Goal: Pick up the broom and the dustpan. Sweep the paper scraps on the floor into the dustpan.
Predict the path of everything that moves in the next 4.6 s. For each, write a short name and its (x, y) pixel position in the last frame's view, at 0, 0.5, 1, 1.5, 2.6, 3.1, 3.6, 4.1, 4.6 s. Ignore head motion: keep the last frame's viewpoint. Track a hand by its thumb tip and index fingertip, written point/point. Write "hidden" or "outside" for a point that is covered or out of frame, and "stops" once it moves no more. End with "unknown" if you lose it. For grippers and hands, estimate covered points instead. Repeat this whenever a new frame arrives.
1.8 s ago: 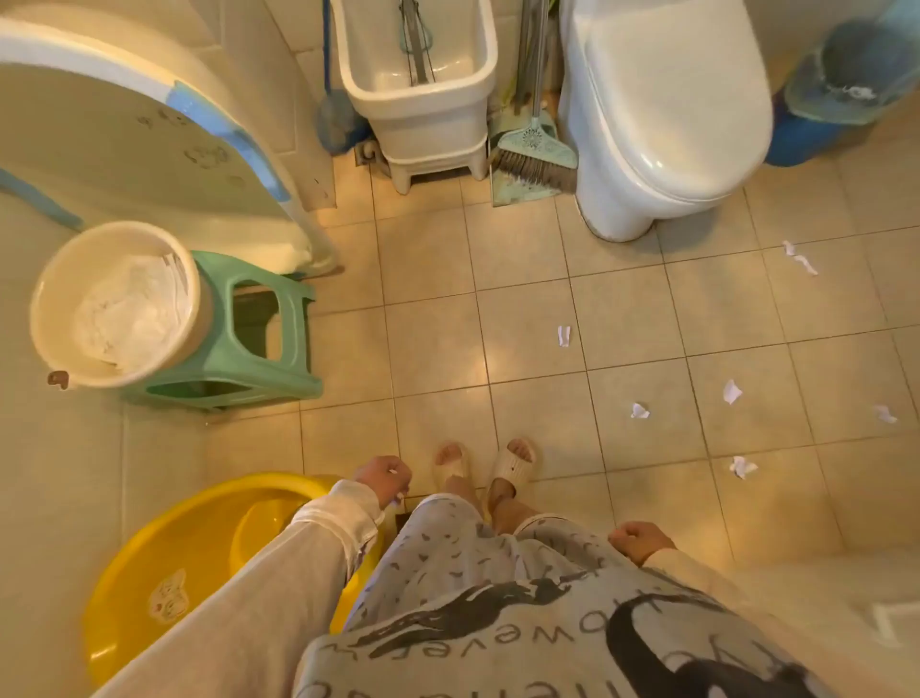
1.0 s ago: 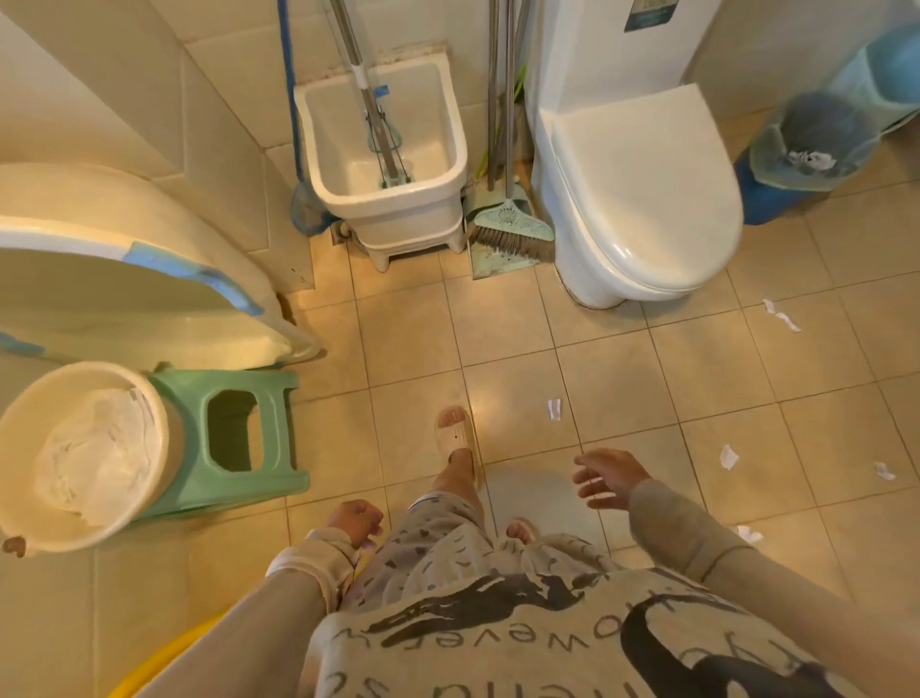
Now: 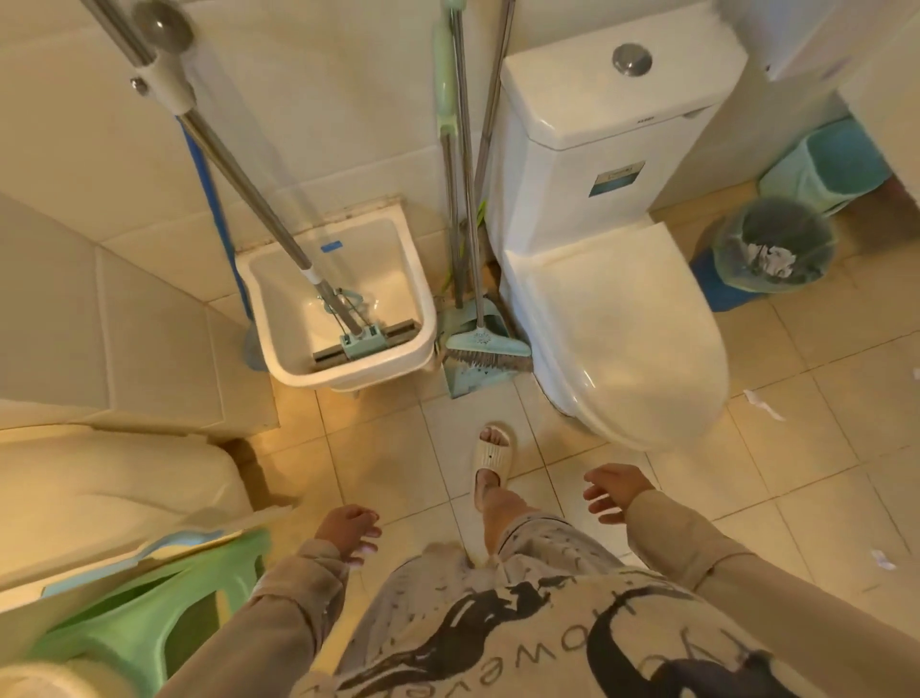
green broom with metal handle: (473, 230) (473, 230) (473, 230) (463, 149) (527, 286) (497, 347) (462, 418) (437, 595) outside
green long-handled dustpan: (474, 350) (474, 350) (474, 350) (474, 350) (483, 272) (457, 308) (427, 349) (439, 510) (453, 626)
left hand: (369, 518)/(375, 526) (372, 419)/(379, 425) (389, 277)/(395, 284) (419, 101)/(419, 34) (487, 206)/(490, 209) unknown
right hand: (587, 478)/(582, 482) (567, 389)/(557, 394) (525, 300)/(522, 303) (461, 78)/(470, 91) (532, 278)/(535, 258) unknown

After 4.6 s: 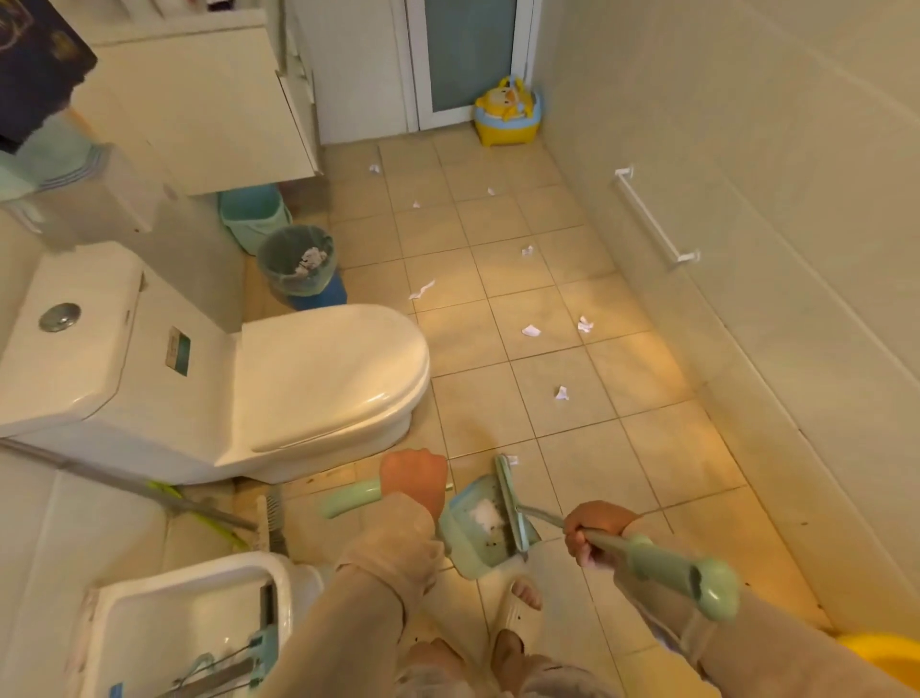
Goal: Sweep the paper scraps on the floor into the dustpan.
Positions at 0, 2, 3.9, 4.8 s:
green broom with metal handle: (578, 531) (540, 552) (648, 390) (628, 378)
green long-handled dustpan: (482, 527) (451, 501) (547, 380) (544, 366)
left hand: (430, 474)/(431, 462) (391, 446)/(399, 433) (525, 307)/(521, 309) (525, 297)/(519, 298)
right hand: (578, 531)/(578, 532) (547, 580)/(542, 577) (647, 404)/(646, 394) (631, 389)/(632, 384)

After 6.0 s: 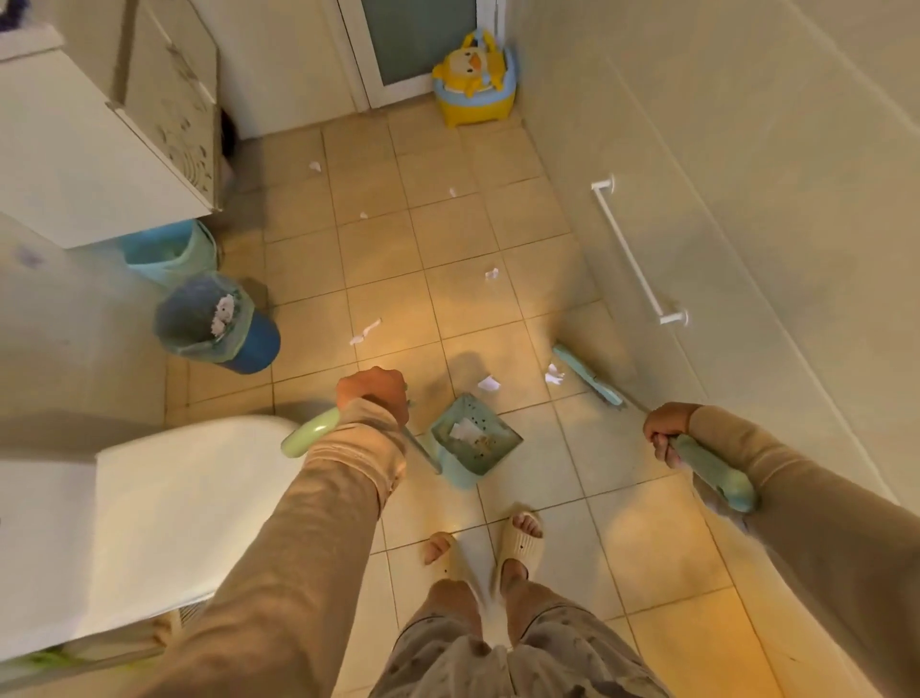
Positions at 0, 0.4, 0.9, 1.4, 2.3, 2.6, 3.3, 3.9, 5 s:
green broom with metal handle: (655, 419) (593, 466) (599, 425) (525, 391) (493, 405) (495, 419) (624, 303) (603, 179) (537, 149)
green long-handled dustpan: (471, 439) (461, 445) (434, 447) (392, 439) (376, 456) (378, 439) (477, 346) (470, 198) (458, 181)
flat white paper scrap: (489, 383) (489, 383) (489, 383) (489, 383) (426, 431) (429, 430) hidden hidden hidden
left hand: (401, 395)/(387, 385) (400, 384)/(388, 372) (354, 400)/(340, 394) (321, 414)/(309, 411) (319, 415)/(313, 413) (325, 423)/(322, 419) (398, 292)/(379, 286) (405, 178)/(391, 177) (405, 160)/(394, 163)
right hand: (657, 440)/(658, 437) (610, 491)/(606, 489) (622, 442)/(632, 441) (537, 417)/(531, 410) (521, 424)/(511, 424) (506, 449)/(509, 465) (635, 320)/(636, 316) (609, 194)/(618, 182) (547, 162)/(550, 152)

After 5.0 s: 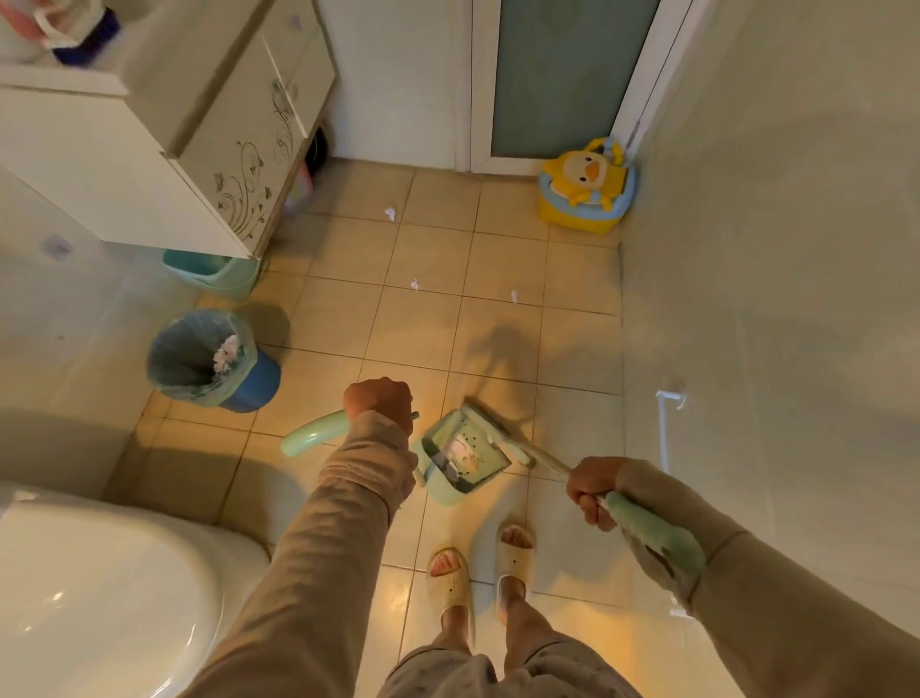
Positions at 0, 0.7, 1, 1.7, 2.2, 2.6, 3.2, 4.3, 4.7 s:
green broom with metal handle: (569, 474) (564, 478) (561, 444) (440, 392) (378, 373) (379, 386) (349, 364) (346, 407) (430, 400)
green long-handled dustpan: (460, 455) (450, 471) (449, 478) (373, 506) (297, 526) (296, 490) (294, 493) (280, 494) (326, 445)
long white paper strip: (362, 416) (362, 416) (362, 416) (362, 416) (362, 416) (362, 416) (246, 477) hidden hidden
left hand: (404, 410)/(397, 395) (405, 430)/(393, 414) (399, 436)/(388, 418) (269, 542)/(253, 535) (204, 540)/(195, 538) (210, 503)/(203, 512) (194, 518)/(184, 523) (192, 490)/(189, 492) (234, 444)/(228, 427)
right hand: (576, 495)/(582, 498) (566, 500)/(567, 502) (575, 453)/(578, 449) (455, 401)/(454, 397) (393, 376)/(390, 375) (388, 399)/(387, 404) (375, 360)/(367, 362) (375, 411)/(359, 404) (446, 418)/(440, 414)

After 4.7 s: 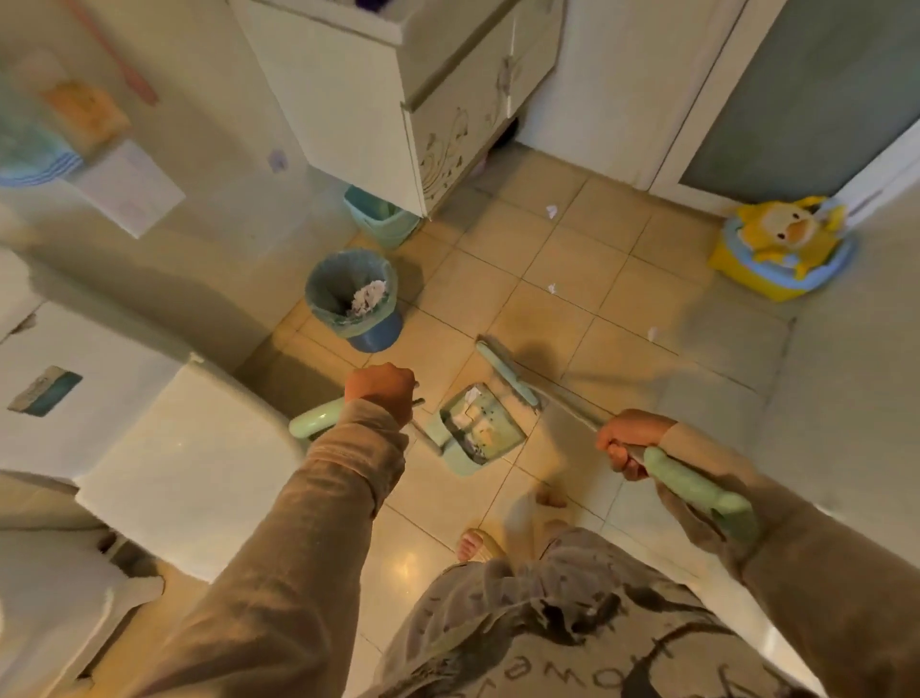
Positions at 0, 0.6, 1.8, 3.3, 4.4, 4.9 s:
green broom with metal handle: (597, 426) (751, 430) (815, 299) (830, 312) (789, 169) (728, 152)
green long-handled dustpan: (477, 429) (604, 394) (696, 258) (671, 261) (678, 215) (634, 209)
left hand: (402, 398)/(396, 380) (551, 320)/(545, 304) (672, 208)/(656, 206) (663, 192)/(648, 192) (617, 209)/(592, 214) (590, 191)/(572, 194)
right hand: (606, 449)/(607, 445) (754, 451)/(766, 455) (810, 325)/(811, 324) (842, 344)/(865, 326) (797, 183)/(806, 169) (744, 164)/(749, 155)

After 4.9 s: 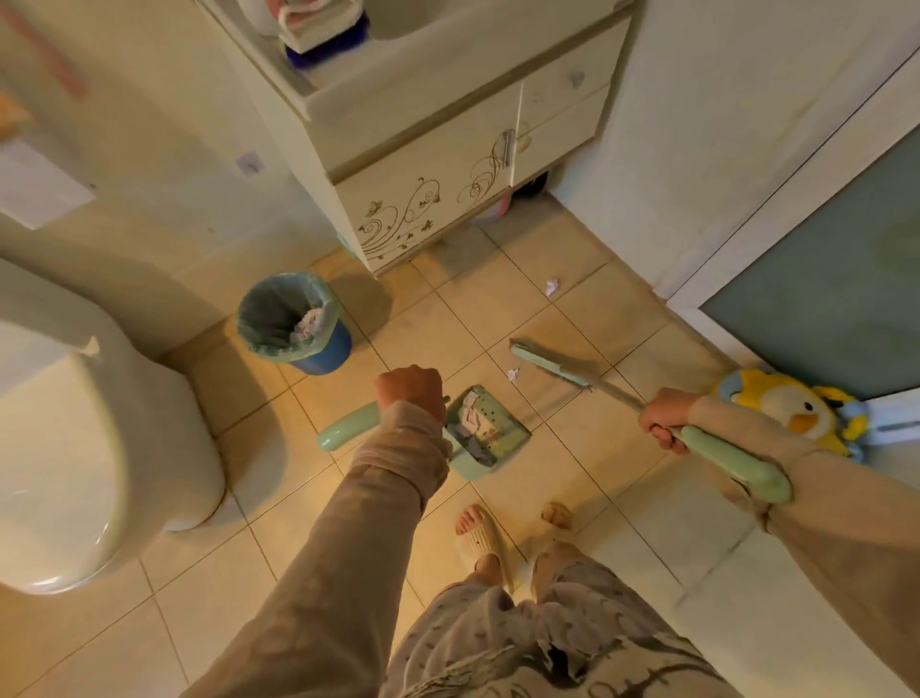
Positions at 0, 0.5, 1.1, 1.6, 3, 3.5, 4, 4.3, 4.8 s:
green broom with metal handle: (638, 407) (615, 427) (624, 421) (661, 439) (725, 205) (714, 275) (736, 232) (720, 230) (759, 271)
green long-handled dustpan: (483, 432) (496, 418) (498, 430) (499, 430) (605, 261) (603, 259) (601, 270) stops
small white paper wad: (552, 286) (552, 286) (552, 286) (552, 286) (552, 286) (614, 232) hidden hidden hidden
left hand: (433, 393)/(425, 380) (443, 377)/(430, 369) (438, 397)/(423, 385) (434, 381)/(425, 366) (548, 223)/(530, 225) (558, 228)/(537, 229) stops
right hand: (653, 430)/(654, 429) (634, 454)/(632, 467) (642, 441)/(634, 451) (675, 457)/(685, 450) (723, 226)/(734, 218) (727, 298)/(735, 298) (746, 254)/(761, 245) (726, 253)/(737, 246) (778, 290)/(787, 276)

